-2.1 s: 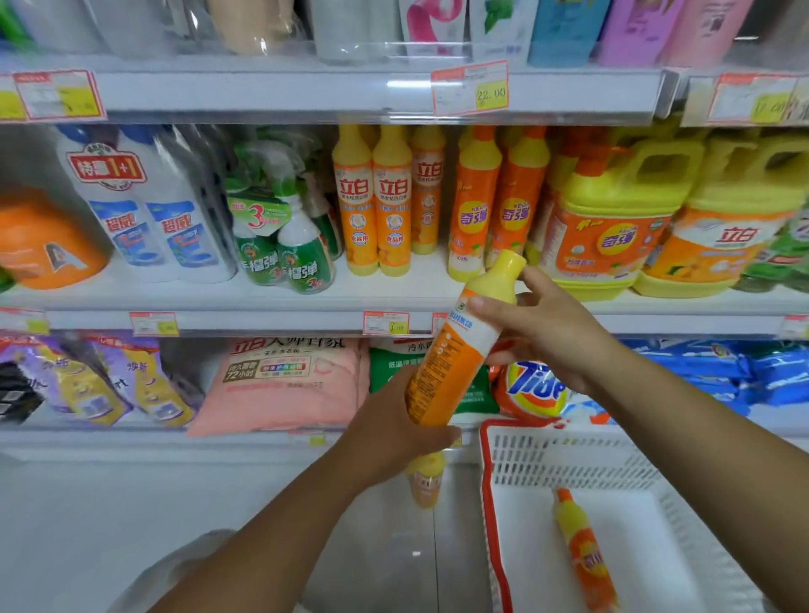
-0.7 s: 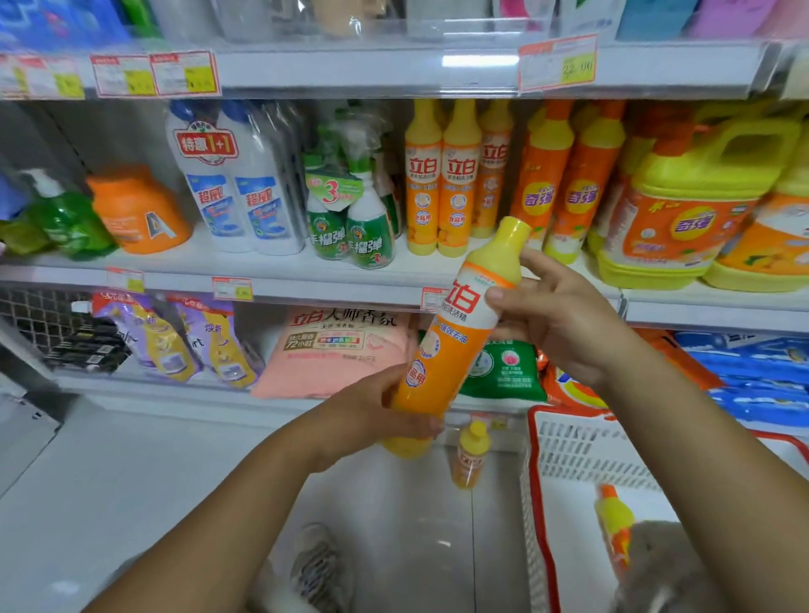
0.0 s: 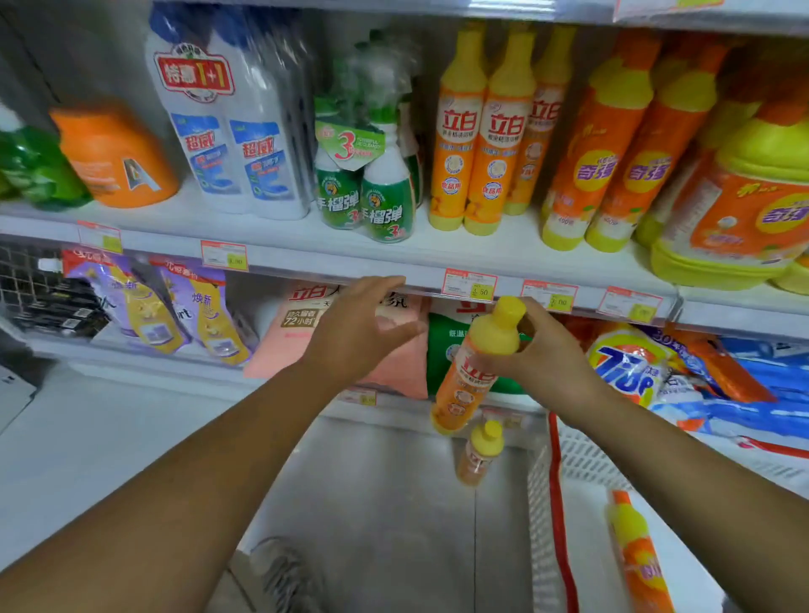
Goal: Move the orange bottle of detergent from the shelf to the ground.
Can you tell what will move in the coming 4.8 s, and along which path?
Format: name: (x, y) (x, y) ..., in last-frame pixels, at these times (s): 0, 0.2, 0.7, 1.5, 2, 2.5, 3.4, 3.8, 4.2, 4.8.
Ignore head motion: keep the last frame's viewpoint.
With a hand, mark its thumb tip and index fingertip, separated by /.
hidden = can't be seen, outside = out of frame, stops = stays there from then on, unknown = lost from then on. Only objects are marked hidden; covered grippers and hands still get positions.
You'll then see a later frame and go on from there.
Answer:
orange detergent bottle with yellow cap: (474, 367) (451, 387) (432, 431) (441, 441) stops
orange detergent bottle with yellow cap: (499, 137) (499, 137) (499, 137) (499, 137) (503, 136) (537, 198) (551, 366) (518, 388) (532, 410) (425, 474)
left hand: (423, 324)/(404, 276) (407, 299)/(382, 247) (389, 304)/(386, 253) (393, 285)/(385, 244) (394, 279)/(379, 244) (502, 309)/(491, 249) (541, 454)/(525, 396) (546, 455)/(518, 391) (579, 450)/(547, 390) (463, 505)/(434, 469)
right hand: (471, 357)/(488, 315) (444, 382)/(457, 355) (424, 432)/(432, 411) (465, 312)/(465, 310) (465, 188)/(508, 157) (492, 239)/(517, 222) (587, 312)/(586, 263) (533, 339)/(539, 269) (545, 356)/(545, 280) (556, 485)/(566, 448)

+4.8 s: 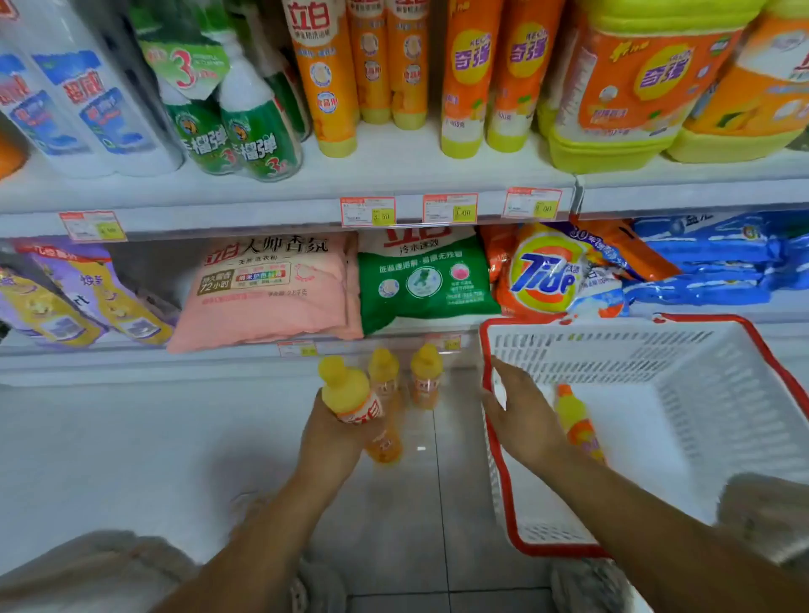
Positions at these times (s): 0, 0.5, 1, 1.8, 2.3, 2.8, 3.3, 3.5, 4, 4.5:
orange detergent bottle with yellow cap: (359, 407) (379, 411) (384, 409) stops
orange detergent bottle with yellow cap: (324, 70) (324, 70) (324, 70) (324, 70) (331, 37) (422, 138) (463, 260) (468, 258) (448, 282) (422, 298)
left hand: (392, 427)/(365, 400) (403, 426)/(383, 400) (404, 425)/(387, 398) (337, 214)/(327, 172) (331, 195)/(326, 159) (400, 293)/(385, 218) (460, 364)/(445, 291) (469, 361)/(451, 297) (455, 363)/(438, 301) (435, 328)/(425, 276)
right hand: (484, 391)/(493, 355) (484, 411)/(495, 380) (482, 412)/(493, 379) (359, 123)/(361, 95) (299, 98)/(328, 72) (397, 105)/(411, 106) (493, 157)/(502, 134) (508, 163)/(516, 154) (482, 212)/(475, 170) (448, 250)/(440, 186)

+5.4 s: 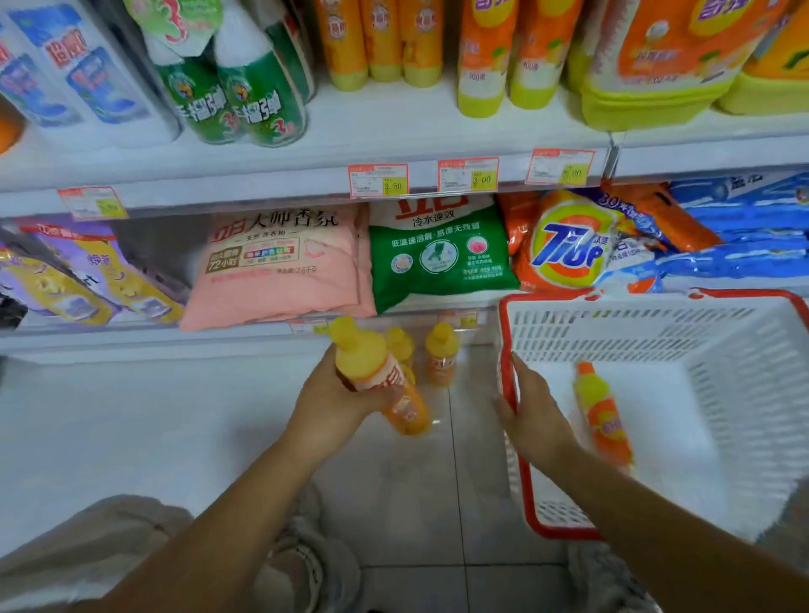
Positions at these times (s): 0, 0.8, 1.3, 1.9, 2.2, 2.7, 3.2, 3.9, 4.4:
orange detergent bottle with yellow cap: (377, 375) (357, 371) (366, 378) stops
orange detergent bottle with yellow cap: (422, 38) (422, 38) (422, 38) (422, 38) outside outside (415, 26) (467, 208) (431, 225)
left hand: (399, 396)/(378, 361) (384, 385)/(372, 368) (365, 331)/(342, 280) (354, 179)/(343, 142) (352, 179)/(346, 150) (354, 176)/(348, 137) (423, 239)/(401, 149) (459, 332)/(440, 256) (417, 340)/(405, 267)
right hand: (494, 395)/(511, 355) (495, 398)/(514, 360) (492, 380)/(513, 350) (383, 71)/(411, 9) (381, 54)/(439, 0) (371, 78)/(410, 46) (365, 170)/(406, 147) (514, 115)/(510, 92) (500, 117)/(481, 99)

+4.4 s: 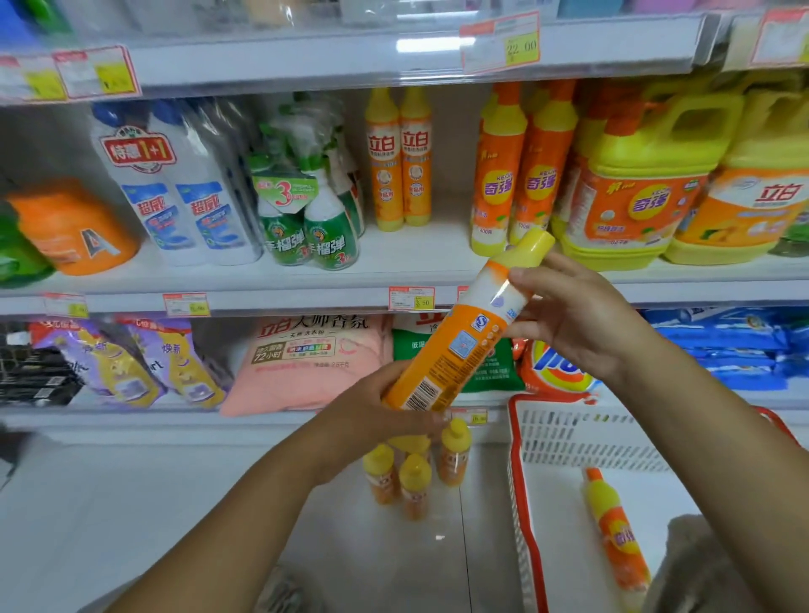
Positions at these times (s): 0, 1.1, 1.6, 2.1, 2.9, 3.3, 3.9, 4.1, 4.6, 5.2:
orange detergent bottle with yellow cap: (463, 339) (458, 465) (457, 485) (461, 497) stops
orange detergent bottle with yellow cap: (416, 157) (416, 157) (416, 157) (416, 157) (415, 147) (410, 173) (505, 269) (502, 346) (463, 365) (445, 410)
left hand: (452, 422)/(440, 367) (362, 334)/(343, 284) (365, 338)/(343, 286) (364, 324)/(346, 277) (368, 300)/(342, 273) (368, 296)/(341, 270) (468, 390)/(447, 329) (468, 458)/(450, 393) (461, 458)/(447, 403) (463, 469)/(447, 410)
right hand: (507, 275)/(494, 261) (454, 462)/(465, 440) (448, 489)/(453, 469) (435, 385)/(437, 373) (396, 208)/(429, 177) (396, 232)/(415, 209) (509, 238)/(493, 247) (526, 278)/(522, 266) (498, 301)/(488, 285) (461, 338)/(451, 305)

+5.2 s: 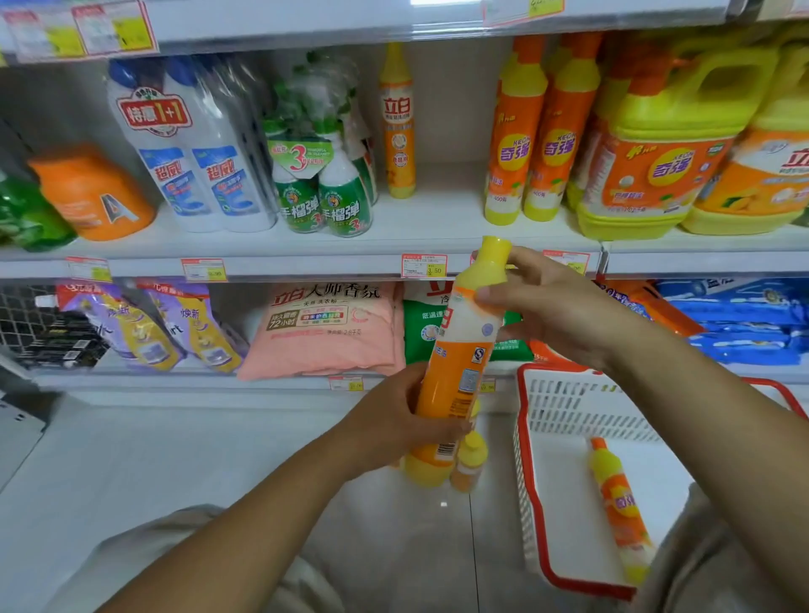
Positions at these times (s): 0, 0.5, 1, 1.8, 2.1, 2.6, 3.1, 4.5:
orange detergent bottle with yellow cap: (458, 363) (432, 403) (387, 481) (407, 466) stops
orange detergent bottle with yellow cap: (398, 121) (398, 121) (398, 121) (398, 121) (398, 121) (398, 121) (398, 125) (504, 315)
left hand: (473, 423)/(458, 370) (450, 416)/(437, 374) (414, 496)/(389, 472) (424, 470)/(406, 442) (403, 349)/(386, 317) (388, 258)/(373, 237) (389, 265)/(378, 245) (512, 393)/(495, 346)
right hand: (475, 297)/(465, 266) (433, 367)/(428, 330) (518, 485)/(533, 443) (516, 484)/(531, 445) (498, 382)/(500, 359) (405, 183)/(427, 157) (384, 154)/(405, 139) (517, 269)/(510, 240)

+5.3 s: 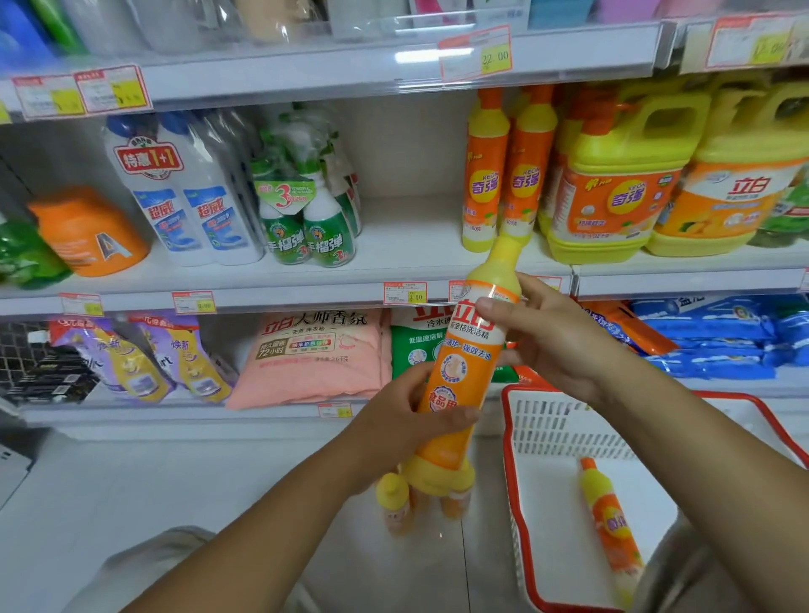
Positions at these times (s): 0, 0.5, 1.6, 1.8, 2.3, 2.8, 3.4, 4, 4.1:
orange detergent bottle with yellow cap: (456, 475) (456, 475) (456, 475) (456, 475) (456, 475) (451, 480) (453, 479) (454, 333) (445, 292)
orange detergent bottle with yellow cap: (393, 496) (393, 496) (393, 496) (393, 496) (393, 496) (394, 497) (392, 500) (403, 402) (384, 353)
orange detergent bottle with yellow cap: (468, 364) (421, 275) (393, 158) (393, 154) (377, 178) stops
left hand: (481, 405)/(463, 367) (433, 321)/(425, 287) (363, 284)/(353, 275) (363, 285)/(354, 274) (348, 319)/(344, 291) (408, 528)/(388, 468) (405, 515)/(388, 477) (417, 393)/(408, 358) (399, 346)/(388, 314)
right hand: (477, 306)/(471, 283) (405, 302)/(415, 274) (380, 205)/(399, 185) (380, 202)/(398, 183) (384, 237)/(384, 222) (444, 475)/(468, 438) (435, 483)/(449, 473) (445, 328)/(451, 295) (436, 288)/(445, 256)

